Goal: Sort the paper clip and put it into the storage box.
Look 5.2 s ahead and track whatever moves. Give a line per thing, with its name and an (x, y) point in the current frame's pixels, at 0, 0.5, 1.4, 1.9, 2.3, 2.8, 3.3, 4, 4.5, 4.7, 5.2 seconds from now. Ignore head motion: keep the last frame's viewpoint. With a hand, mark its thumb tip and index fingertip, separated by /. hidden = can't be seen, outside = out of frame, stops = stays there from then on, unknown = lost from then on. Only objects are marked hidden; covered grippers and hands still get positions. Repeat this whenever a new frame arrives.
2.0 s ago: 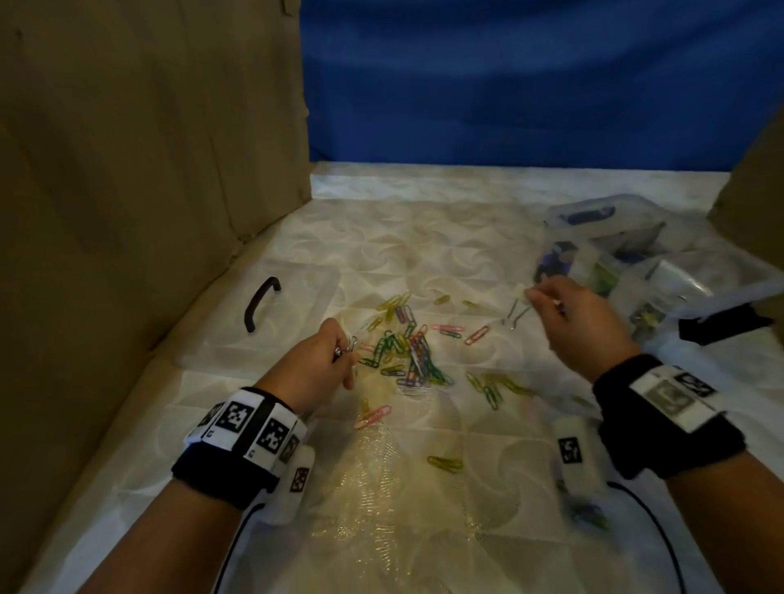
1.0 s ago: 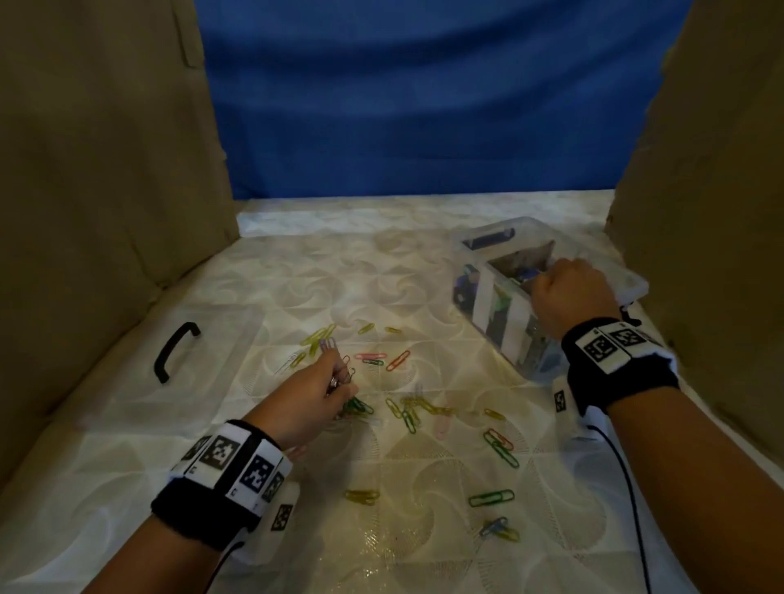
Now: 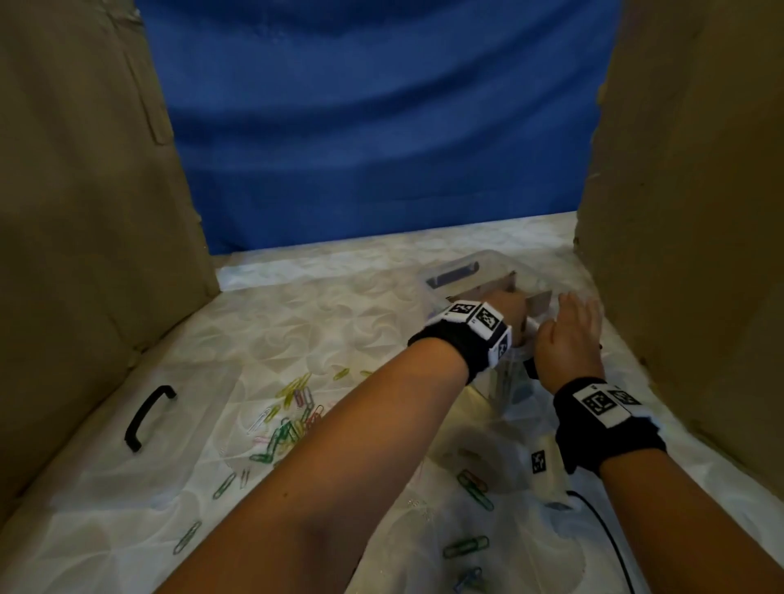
pile of colored paper clips: (292, 423) (292, 423) (292, 423) (300, 438) (311, 440) (311, 440) (300, 439) (328, 432) (318, 436) (319, 441) (309, 437)
left hand: (522, 329)/(511, 339) (337, 401)/(344, 383) (301, 565)/(329, 495) (300, 525)/(318, 459) (276, 536)/(306, 488) (268, 505)/(269, 481) (269, 501)/(287, 480) (281, 397)/(294, 377) (284, 409)/(296, 392) (299, 456)/(307, 414) (306, 472)/(305, 421)
right hand: (556, 321)/(566, 293) (489, 383)/(520, 333) (388, 497)/(444, 447) (334, 463)/(375, 417) outside/(453, 569) (380, 448)/(381, 440) (328, 506)/(343, 496) (358, 403)/(369, 374) (330, 392)/(336, 377) (339, 423)/(346, 406) (321, 470)/(341, 403)

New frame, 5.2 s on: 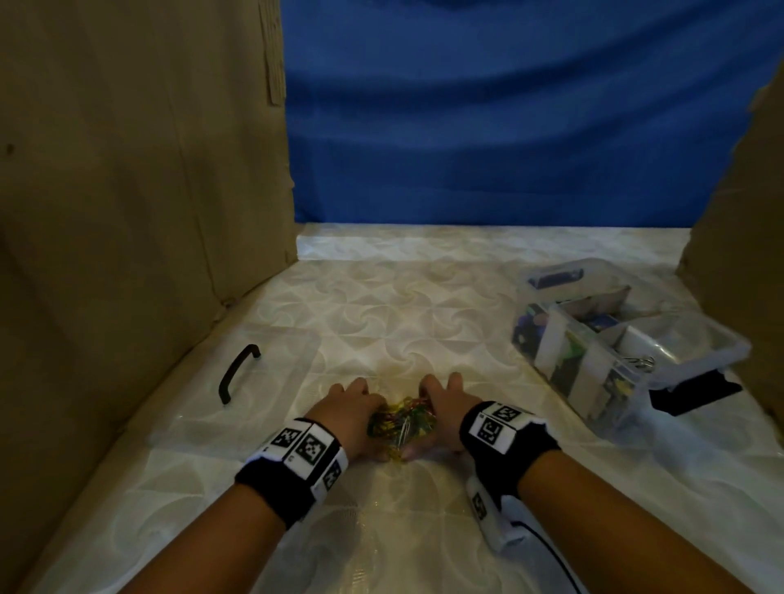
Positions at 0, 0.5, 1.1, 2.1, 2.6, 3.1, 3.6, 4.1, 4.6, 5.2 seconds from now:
pile of colored paper clips: (402, 425) (411, 426) (416, 430) (413, 430) (421, 432) (421, 432) (421, 432) (421, 432) (405, 433) (405, 426)
left hand: (389, 458)/(387, 405) (374, 423)/(375, 416) (384, 413)/(380, 410) (409, 400)/(409, 400) (532, 350)/(517, 355) (677, 319)/(668, 310) (616, 289)/(612, 294) (341, 437)/(338, 434) (407, 470)/(379, 413) (374, 434)/(382, 431)
right hand: (404, 459)/(423, 394) (436, 421)/(431, 402) (465, 400)/(463, 386) (645, 336)/(666, 341) (720, 340)/(720, 316) (727, 332)/(724, 316) (709, 336)/(718, 318) (439, 406)/(441, 373) (425, 457)/(412, 409) (430, 433)/(421, 428)

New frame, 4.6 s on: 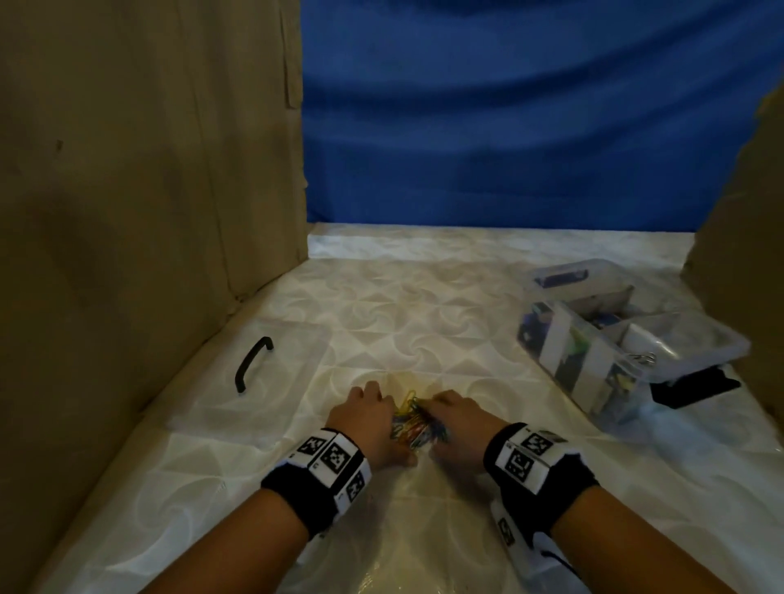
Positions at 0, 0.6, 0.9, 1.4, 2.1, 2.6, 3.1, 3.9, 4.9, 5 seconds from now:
left hand: (415, 458)/(388, 404) (383, 423)/(390, 421) (393, 414)/(400, 407) (406, 410)/(413, 404) (401, 410)/(414, 405) (656, 294)/(657, 293) (686, 318)/(677, 302) (348, 427)/(364, 405) (378, 441)/(374, 427) (380, 436)/(375, 427)
right hand: (432, 446)/(419, 400) (437, 423)/(428, 419) (458, 409)/(453, 407) (664, 303)/(655, 291) (700, 318)/(683, 311) (725, 331)/(721, 316) (728, 335)/(724, 321) (459, 419)/(453, 384) (451, 459)/(456, 452) (453, 458)/(456, 455)

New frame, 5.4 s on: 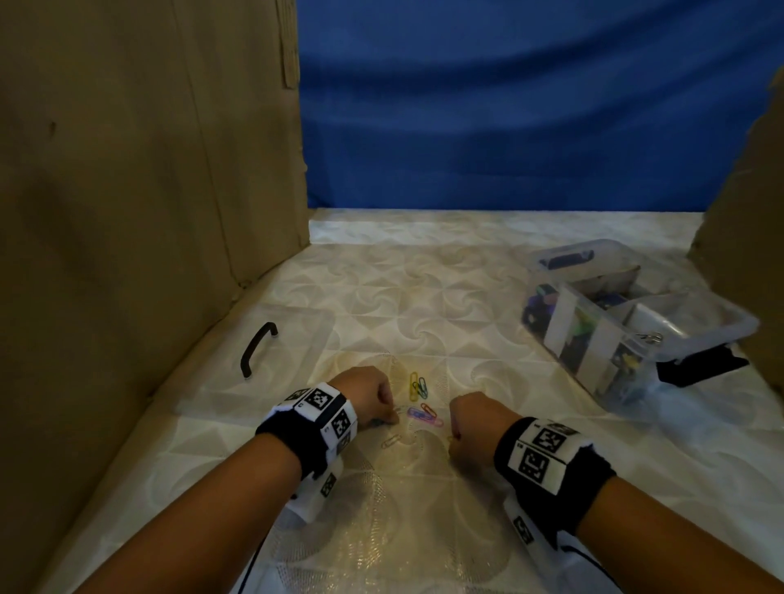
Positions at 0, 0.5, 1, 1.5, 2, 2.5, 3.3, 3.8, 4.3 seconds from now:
pile of colored paper clips: (421, 402) (421, 402) (421, 402) (415, 397) (418, 393) (420, 392) (420, 392) (416, 387) (413, 380)
left hand: (398, 417)/(390, 409) (393, 411)/(389, 406) (393, 404)/(396, 401) (375, 392)/(375, 408) (387, 417)/(377, 409) (397, 405)/(390, 420) (385, 427)/(378, 415) (394, 432)/(381, 419) (389, 426)/(387, 419)
right hand: (450, 437)/(452, 426) (453, 435)/(450, 427) (462, 405)/(451, 400) (411, 416)/(432, 402) (424, 413)/(432, 413) (449, 380)/(448, 388) (450, 374)/(451, 389) (410, 388)/(432, 390) (418, 394)/(424, 400)

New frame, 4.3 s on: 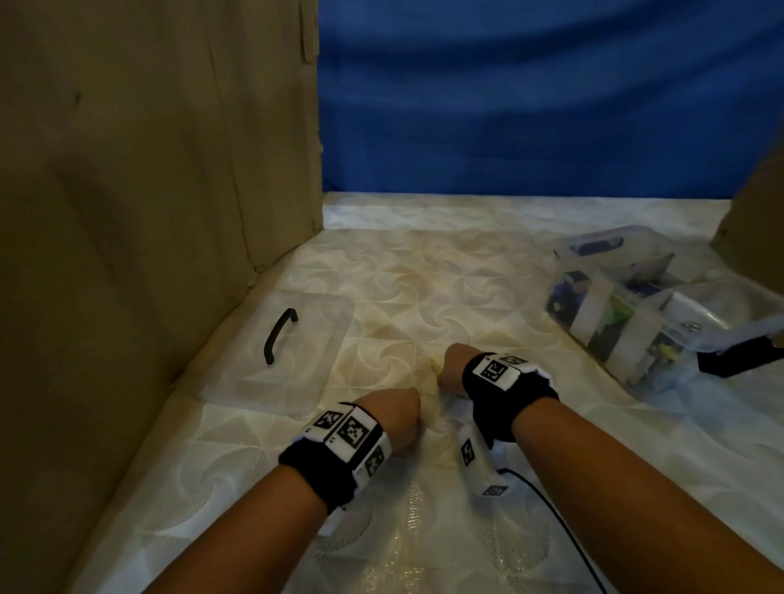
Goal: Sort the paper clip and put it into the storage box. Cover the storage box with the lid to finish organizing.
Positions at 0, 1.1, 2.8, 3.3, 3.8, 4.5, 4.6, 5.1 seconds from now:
clear plastic lid with black handle: (281, 349) (281, 349) (281, 349) (281, 349) (281, 349) (318, 335) (355, 327) (511, 263)
pile of colored paper clips: (439, 367) (613, 381) hidden hidden hidden hidden hidden hidden
left hand: (418, 414)/(414, 407) (470, 366)/(459, 386) (701, 285)/(683, 283) (742, 285)/(761, 277) (354, 360)/(344, 334) (310, 356)/(315, 350) (338, 340)/(344, 330) (455, 267)/(432, 218)
right hand: (443, 381)/(450, 388) (603, 359)/(611, 380) (763, 300)/(779, 286) (767, 301)/(780, 283) (638, 274)/(699, 231) (344, 302)/(360, 276) (376, 276)/(402, 259) (608, 241)/(593, 264)

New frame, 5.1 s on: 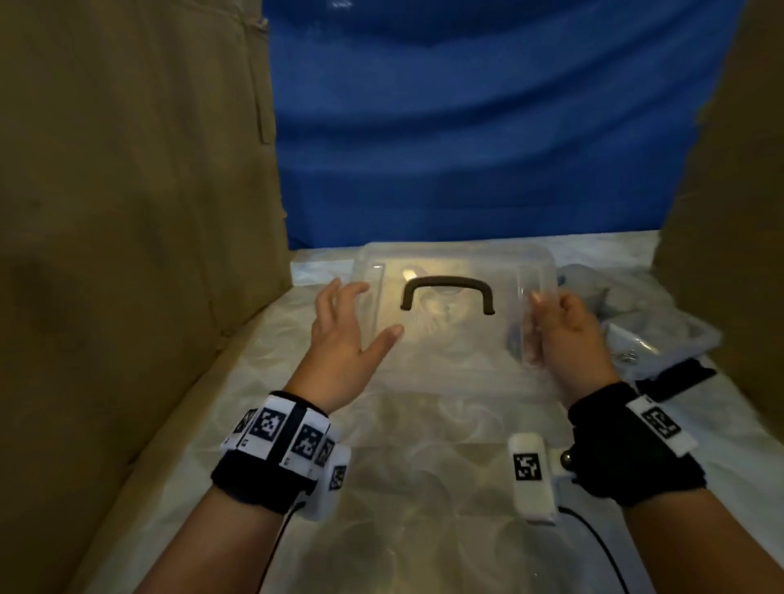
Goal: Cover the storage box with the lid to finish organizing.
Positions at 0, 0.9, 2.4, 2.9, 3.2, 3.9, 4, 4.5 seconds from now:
clear plastic lid with black handle: (451, 316) (601, 295) (506, 324) stops
clear storage box with dividers: (619, 333) (619, 333) (523, 371) stops
left hand: (398, 326)/(375, 282) (542, 267)/(516, 276) (441, 324)/(426, 319) (458, 324)/(415, 293) (510, 338)/(446, 293) (484, 324)/(454, 300) (484, 325)/(455, 309) (488, 323)/(462, 290)
right hand: (531, 290)/(523, 311) (636, 334)/(677, 325) (592, 323)/(582, 320) (587, 326)/(585, 310) (586, 326)/(586, 304) (545, 312)/(618, 298) (542, 311)/(598, 300) (528, 310)/(583, 287)

